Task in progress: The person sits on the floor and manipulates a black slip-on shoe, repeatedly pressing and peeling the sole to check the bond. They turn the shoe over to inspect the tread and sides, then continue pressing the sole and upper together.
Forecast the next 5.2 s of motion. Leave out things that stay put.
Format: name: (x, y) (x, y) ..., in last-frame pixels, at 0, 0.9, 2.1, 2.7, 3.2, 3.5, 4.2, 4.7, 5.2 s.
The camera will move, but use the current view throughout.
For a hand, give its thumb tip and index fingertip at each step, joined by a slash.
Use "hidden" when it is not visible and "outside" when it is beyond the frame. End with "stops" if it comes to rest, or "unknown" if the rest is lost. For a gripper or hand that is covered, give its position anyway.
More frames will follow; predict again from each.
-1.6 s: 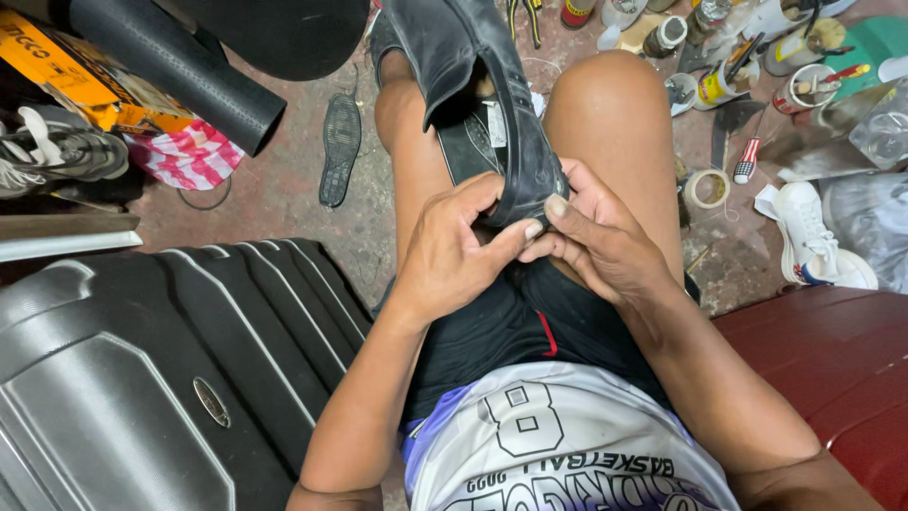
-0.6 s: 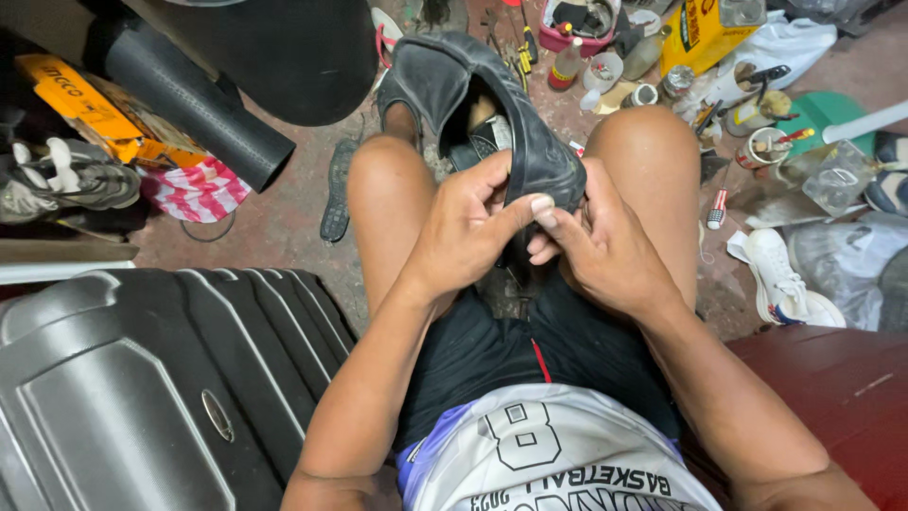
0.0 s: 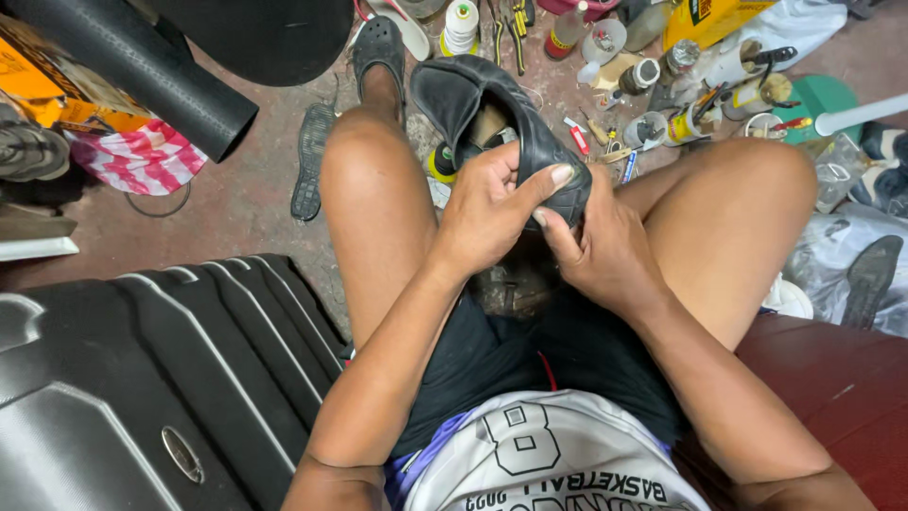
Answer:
black slip-on shoe: (499, 128) (512, 134) (540, 184) (537, 179) (538, 178) (540, 177) (556, 193) (549, 179) (561, 164)
left hand: (562, 172)/(568, 172) (549, 119)/(548, 169) (546, 208)/(541, 195) (565, 129)/(541, 177) (567, 127)/(545, 177) (563, 136)/(554, 173) (580, 134)/(594, 147) (565, 128)/(568, 134) (576, 171)/(579, 155)
right hand: (542, 215)/(571, 169) (613, 161)/(519, 187) (567, 185)/(514, 190) (568, 180)/(502, 191) (584, 174)/(512, 188) (578, 175)/(501, 196) (634, 160)/(596, 141) (593, 151)/(578, 124) (644, 163)/(605, 129)

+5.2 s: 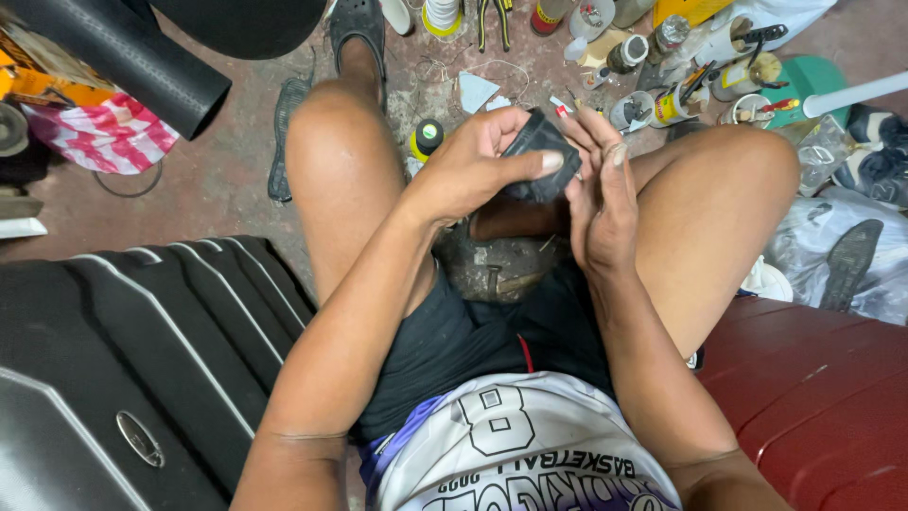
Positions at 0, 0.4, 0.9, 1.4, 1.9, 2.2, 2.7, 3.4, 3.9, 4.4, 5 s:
black slip-on shoe: (539, 153) (535, 143) (578, 121) (545, 130) (500, 142) (487, 149) (503, 138) (496, 141) (490, 160) (519, 195) (569, 146)
left hand: (554, 161)/(557, 145) (534, 233)/(550, 181) (566, 267)/(562, 231) (423, 86)/(486, 75) (427, 78)/(514, 87) (407, 92)/(467, 87) (434, 92)/(465, 91) (447, 102)/(457, 84) (427, 100)/(471, 98) (460, 128)/(490, 142) (528, 221)/(506, 144)
right hand: (624, 154)/(585, 117) (587, 169)/(519, 170) (611, 180)/(556, 159) (588, 183)/(511, 196) (575, 187)/(489, 203) (520, 259)/(556, 168) (587, 211)/(554, 159) (539, 235)/(539, 173) (566, 186)/(519, 164) (550, 236)/(529, 185) (542, 239)/(536, 199)

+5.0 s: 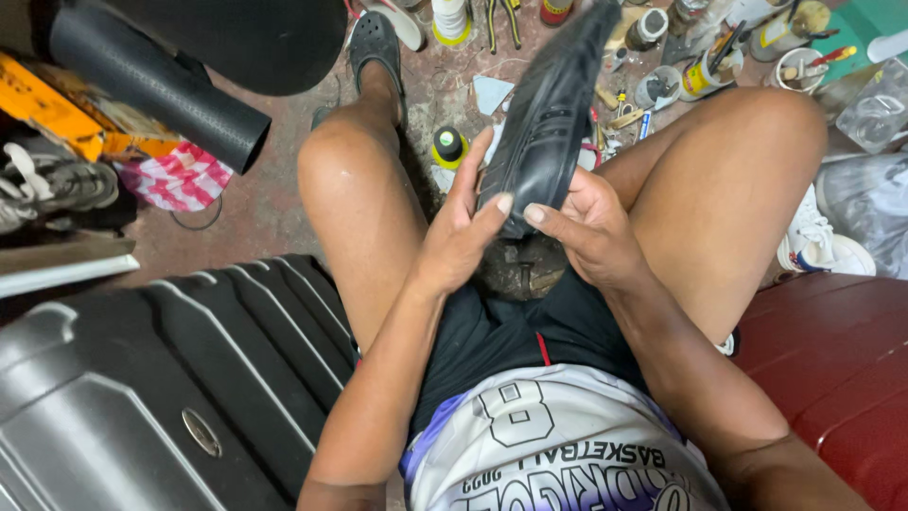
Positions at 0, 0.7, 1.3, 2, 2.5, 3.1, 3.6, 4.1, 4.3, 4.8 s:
black slip-on shoe: (546, 121) (530, 84) (486, 125) (503, 151) (488, 192) (533, 250) (549, 265) (541, 283) (538, 290) (545, 286)
left hand: (513, 199)/(491, 129) (537, 235)/(449, 117) (431, 174)/(448, 111) (455, 159)/(447, 100) (423, 179)/(463, 105) (508, 230)/(503, 168) (513, 233)/(531, 184) (524, 273)/(530, 202) (529, 267)/(527, 211) (525, 256)/(530, 213)
right hand: (532, 214)/(523, 177) (552, 190)/(539, 138) (537, 241)/(515, 165) (537, 193)/(544, 178) (579, 187)/(574, 194) (541, 223)/(559, 180) (532, 277)/(562, 209) (528, 298)/(551, 223) (534, 305)/(544, 226) (542, 291)/(563, 228)

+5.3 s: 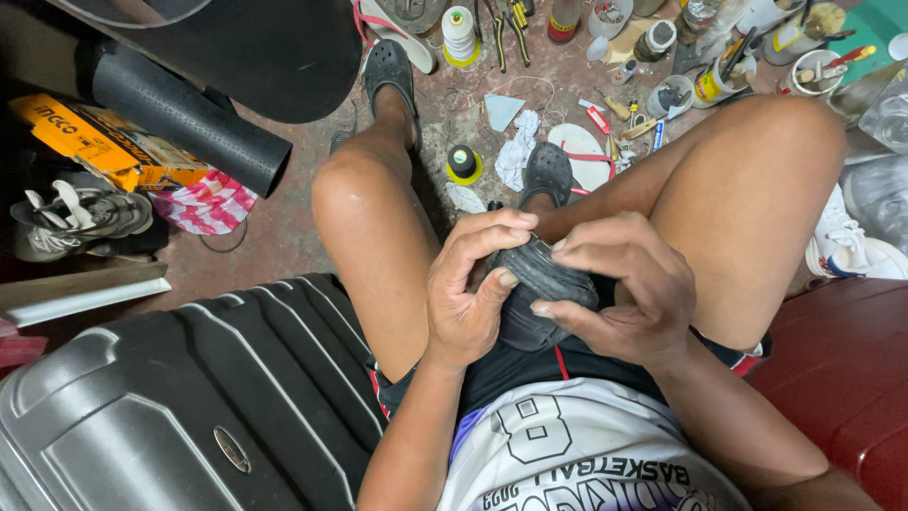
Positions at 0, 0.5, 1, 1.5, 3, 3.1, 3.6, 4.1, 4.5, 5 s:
black slip-on shoe: (539, 290) (499, 299) (467, 278) (496, 286) (471, 284) (471, 280) (467, 288) (487, 271) (481, 265) (502, 277)
left hand: (515, 271)/(517, 236) (464, 239)/(472, 209) (427, 202)/(431, 159) (408, 223)/(428, 145) (421, 291)/(396, 161) (416, 288)/(404, 159) (376, 251)/(412, 166) (411, 231)/(424, 175) (397, 226)/(408, 171) (431, 221)/(443, 173)
right hand: (533, 303)/(567, 255) (503, 306)/(506, 245) (506, 308)/(538, 204) (533, 338)/(503, 245) (466, 302)/(487, 195) (463, 302)/(488, 195) (489, 308)/(503, 222) (513, 275)/(534, 207) (529, 255)/(530, 262) (517, 309)/(482, 263)

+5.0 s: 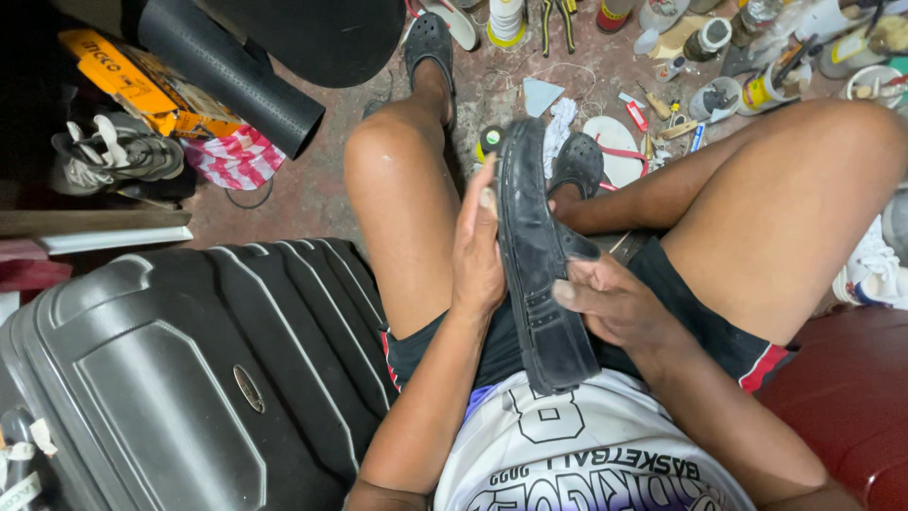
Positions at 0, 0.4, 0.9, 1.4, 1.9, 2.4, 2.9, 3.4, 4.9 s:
black slip-on shoe: (545, 258) (550, 236) (556, 235) (556, 235) (561, 202) (535, 150) (528, 151) (535, 170) (490, 182)
left hand: (483, 193)/(495, 150) (515, 213)/(499, 142) (510, 212)/(505, 144) (516, 216)/(502, 159) (524, 175)/(523, 135) (423, 151)/(485, 108) (458, 149)/(479, 113) (482, 140)/(511, 84) (391, 108)/(440, 88)
right hand: (557, 291)/(524, 243) (551, 275)/(538, 231) (553, 255)/(540, 225) (554, 245)/(541, 218) (605, 193)/(562, 194) (558, 238)/(559, 167) (557, 242)/(555, 166) (585, 250)/(532, 214) (549, 195)/(510, 198)

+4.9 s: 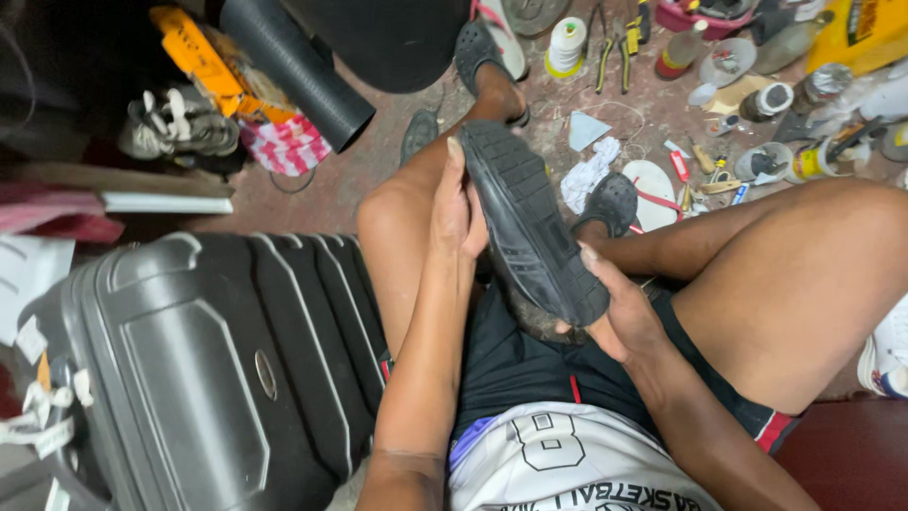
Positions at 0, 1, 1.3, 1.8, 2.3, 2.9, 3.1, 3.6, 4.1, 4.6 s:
black slip-on shoe: (531, 224) (609, 161) (647, 216) (655, 222) (661, 232) (646, 235) (638, 232) (625, 250) (608, 231) (560, 212)
left hand: (451, 143)/(499, 129) (502, 183)/(527, 176) (575, 271)/(613, 252) (621, 306)/(633, 264) (662, 332)/(657, 284) (558, 245)/(658, 255) (583, 260)/(657, 262) (623, 300)/(621, 258) (596, 281)/(601, 252) (540, 244)/(565, 236)
right hand: (586, 248)/(547, 241) (766, 94)/(667, 121) (737, 126)/(691, 146) (697, 128)/(648, 148) (712, 122)/(637, 142) (712, 119)/(634, 129) (721, 121)/(650, 119) (630, 160)/(633, 142) (650, 125)/(594, 142) (612, 151)/(555, 163)

